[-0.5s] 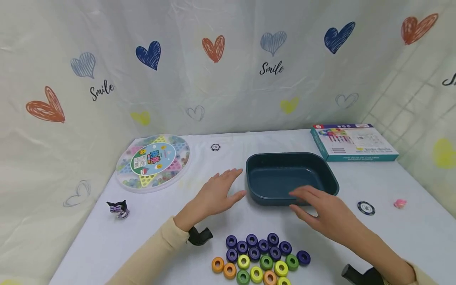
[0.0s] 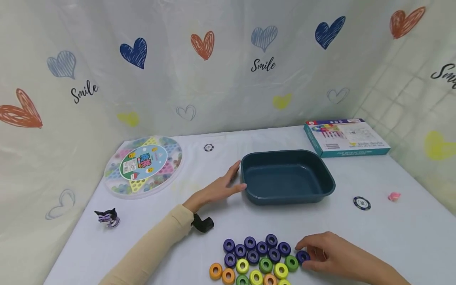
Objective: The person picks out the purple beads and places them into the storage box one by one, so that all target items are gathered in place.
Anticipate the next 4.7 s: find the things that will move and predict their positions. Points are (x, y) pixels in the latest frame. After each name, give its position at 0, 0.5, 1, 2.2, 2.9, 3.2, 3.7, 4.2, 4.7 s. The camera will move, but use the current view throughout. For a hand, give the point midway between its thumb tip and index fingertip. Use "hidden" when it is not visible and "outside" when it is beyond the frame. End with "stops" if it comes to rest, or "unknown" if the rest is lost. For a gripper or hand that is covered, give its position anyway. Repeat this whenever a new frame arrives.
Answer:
dark teal storage box: (287, 177) (286, 177) (290, 184) stops
purple ring bead: (303, 256) (305, 259) (312, 256) (264, 169) (250, 176) stops
left hand: (248, 173) (252, 181) (253, 190) (251, 179) stops
right hand: (306, 261) (309, 262) (317, 259) (269, 173) (258, 178) (260, 177) (263, 192) (285, 246) (286, 247)

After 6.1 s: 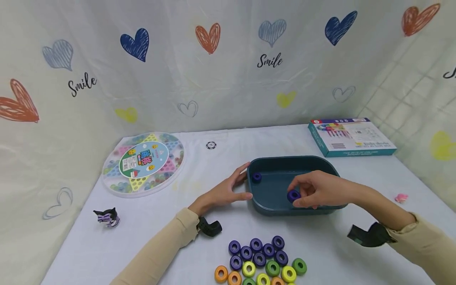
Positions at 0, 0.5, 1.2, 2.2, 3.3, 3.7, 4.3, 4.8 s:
purple ring bead: (294, 196) (270, 178) (263, 187) (258, 183) stops
purple ring bead: (278, 242) (278, 242) (278, 242) (278, 242) (278, 241) (281, 240) (299, 241) (304, 243)
right hand: (298, 201) (275, 182) (272, 188) (269, 183) (281, 245) (284, 247) (304, 245) (310, 246)

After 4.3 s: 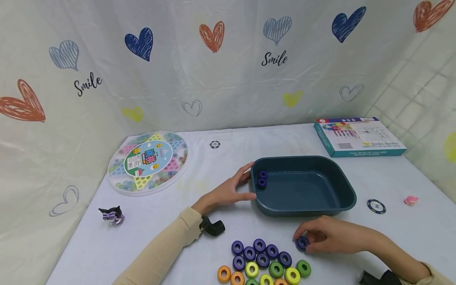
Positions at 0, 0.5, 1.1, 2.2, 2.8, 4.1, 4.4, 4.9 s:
purple ring bead: (303, 243) (308, 245) (306, 218) (273, 189) (267, 191) (262, 191) stops
purple ring bead: (284, 259) (284, 259) (284, 259) (284, 259) (284, 259) (284, 259) (284, 257) (289, 245)
right hand: (308, 247) (314, 248) (312, 222) (280, 191) (279, 191) (284, 240) (289, 263) (292, 249)

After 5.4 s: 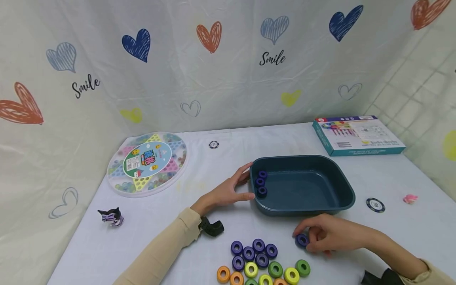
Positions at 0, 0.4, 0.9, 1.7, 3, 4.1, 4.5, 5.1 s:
purple ring bead: (302, 241) (306, 240) (298, 201) (273, 197) (264, 202) stops
purple ring bead: (271, 251) (271, 251) (271, 251) (271, 251) (271, 251) (274, 250) (281, 246) (297, 245)
right hand: (307, 244) (313, 243) (304, 204) (280, 200) (277, 206) (278, 255) (286, 250) (305, 249)

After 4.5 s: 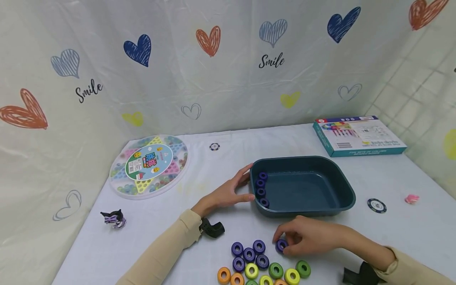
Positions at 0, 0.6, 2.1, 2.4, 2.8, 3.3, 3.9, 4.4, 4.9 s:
purple ring bead: (281, 246) (297, 245) (279, 170) (274, 177) stops
right hand: (286, 250) (305, 249) (282, 174) (280, 179) (279, 178) (280, 177) (270, 189) (262, 252) (271, 254)

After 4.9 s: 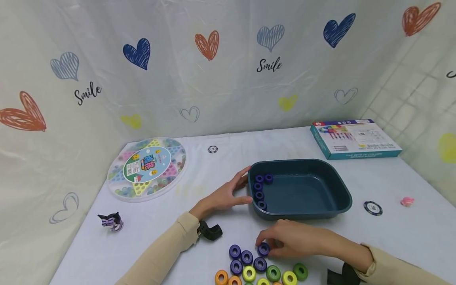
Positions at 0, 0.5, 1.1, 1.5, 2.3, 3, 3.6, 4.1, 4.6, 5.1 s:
purple ring bead: (264, 249) (287, 248) (300, 245) (309, 228) (286, 171) (278, 179) stops
right hand: (269, 256) (292, 253) (307, 249) (315, 229) (290, 175) (288, 183) (288, 181) (285, 183) (264, 260) (264, 263)

